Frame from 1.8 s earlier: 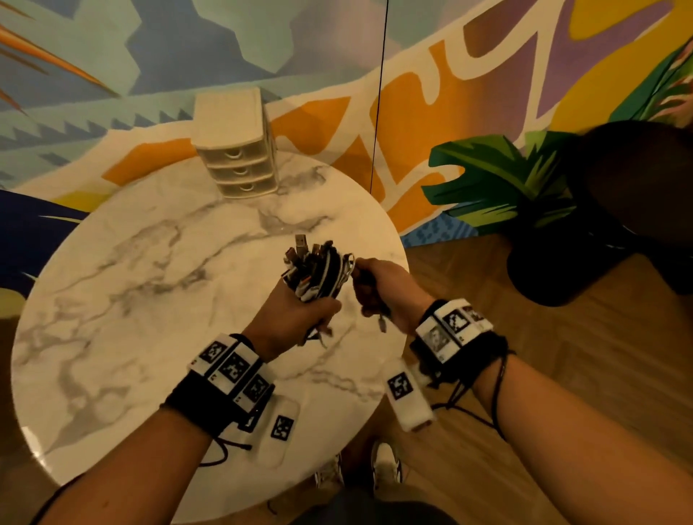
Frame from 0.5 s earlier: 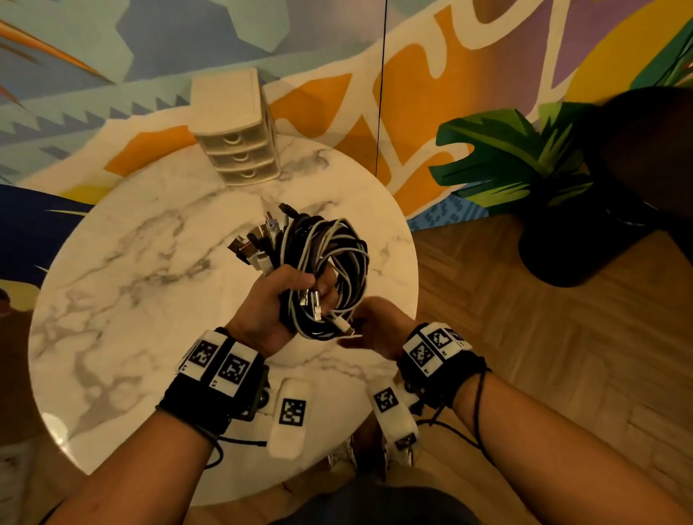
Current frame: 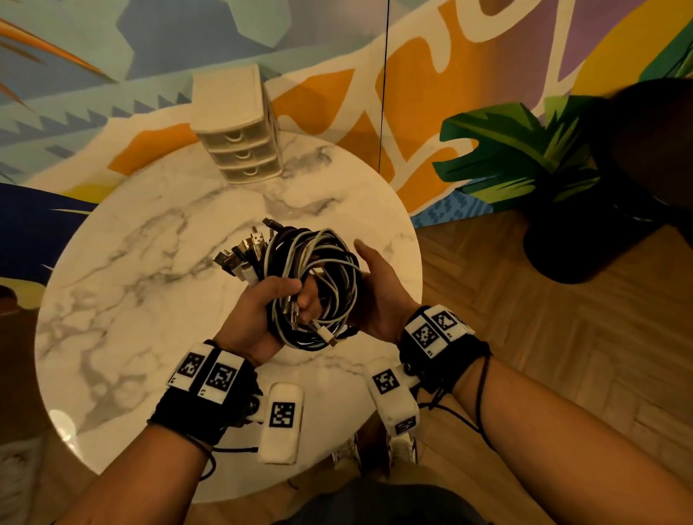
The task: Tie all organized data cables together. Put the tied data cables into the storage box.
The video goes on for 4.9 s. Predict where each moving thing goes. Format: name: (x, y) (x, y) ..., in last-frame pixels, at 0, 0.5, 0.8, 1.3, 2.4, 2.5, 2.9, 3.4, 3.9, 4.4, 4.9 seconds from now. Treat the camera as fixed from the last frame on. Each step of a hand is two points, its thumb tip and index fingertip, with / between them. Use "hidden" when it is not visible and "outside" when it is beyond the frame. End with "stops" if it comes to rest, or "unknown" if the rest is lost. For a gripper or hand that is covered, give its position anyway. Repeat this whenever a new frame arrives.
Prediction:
coiled bundle of black and white data cables: (303, 281) (309, 275) (319, 280) (313, 281) (113, 193) (111, 192) (145, 194) (213, 181) (246, 181) (263, 192) (264, 214)
small translucent plastic drawer: (253, 172) (253, 172) (253, 172) (253, 172) (253, 172) (250, 173) (245, 170) (248, 177) (233, 176) stops
left hand: (307, 286)/(306, 287) (306, 271)/(308, 253) (314, 278)/(315, 263) (315, 276)/(308, 265) (120, 195)/(109, 184) (120, 194)/(108, 183) (150, 195)/(142, 186) (215, 183)/(211, 171) (250, 183)/(250, 182) (261, 186)/(260, 189) (249, 196)/(242, 199)
right hand: (354, 247)/(314, 269) (324, 261)/(315, 268) (329, 257)/(327, 259) (324, 241)/(323, 263) (236, 198)/(247, 170) (240, 198)/(250, 169) (243, 195)/(246, 174) (252, 236)/(253, 218) (273, 227)/(281, 201) (262, 166)/(262, 156) (218, 190)/(225, 191)

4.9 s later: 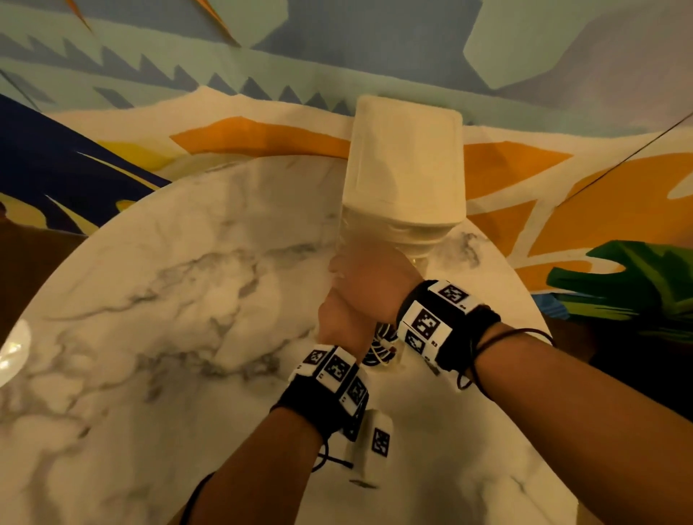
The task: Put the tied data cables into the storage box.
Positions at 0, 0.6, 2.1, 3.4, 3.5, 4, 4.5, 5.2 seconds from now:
coiled bundle of black and white data cables: (379, 330) (380, 337) (371, 303) (373, 280) (371, 279) (377, 273) (373, 267) (374, 265)
left hand: (362, 287)/(345, 278) (367, 291)/(352, 276) (368, 295)/(356, 273) (366, 286)/(361, 255) (371, 287)/(362, 251) (385, 282)/(367, 257) (385, 302)/(377, 260) (394, 284)/(373, 254)
right hand: (331, 277)/(334, 272) (337, 281)/(342, 280) (371, 310)/(381, 270) (344, 337)/(361, 266) (345, 334)/(361, 265) (346, 328)/(370, 255) (348, 328)/(365, 257) (352, 328)/(364, 250)

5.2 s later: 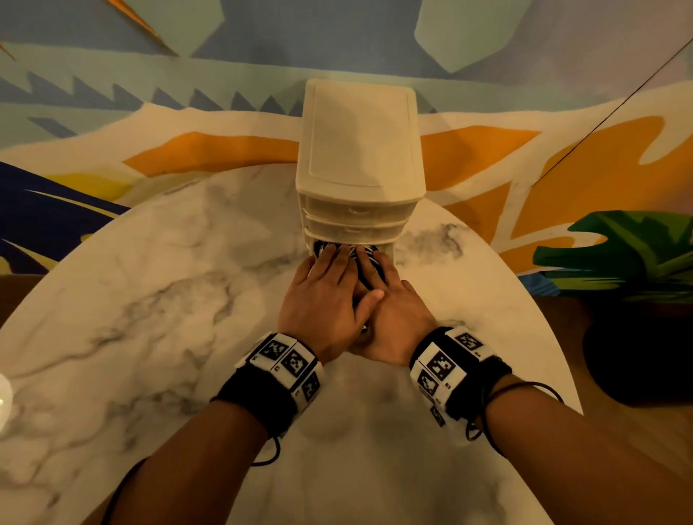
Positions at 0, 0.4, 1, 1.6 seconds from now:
small translucent plastic drawer: (353, 279) (353, 279) (333, 291) (342, 280)
left hand: (376, 289)/(352, 259) (362, 289)/(344, 253) (365, 295)/(341, 254) (354, 284)/(351, 264)
right hand: (338, 340)/(340, 256) (333, 322)/(335, 250) (362, 333)/(372, 295) (360, 301)/(365, 261)

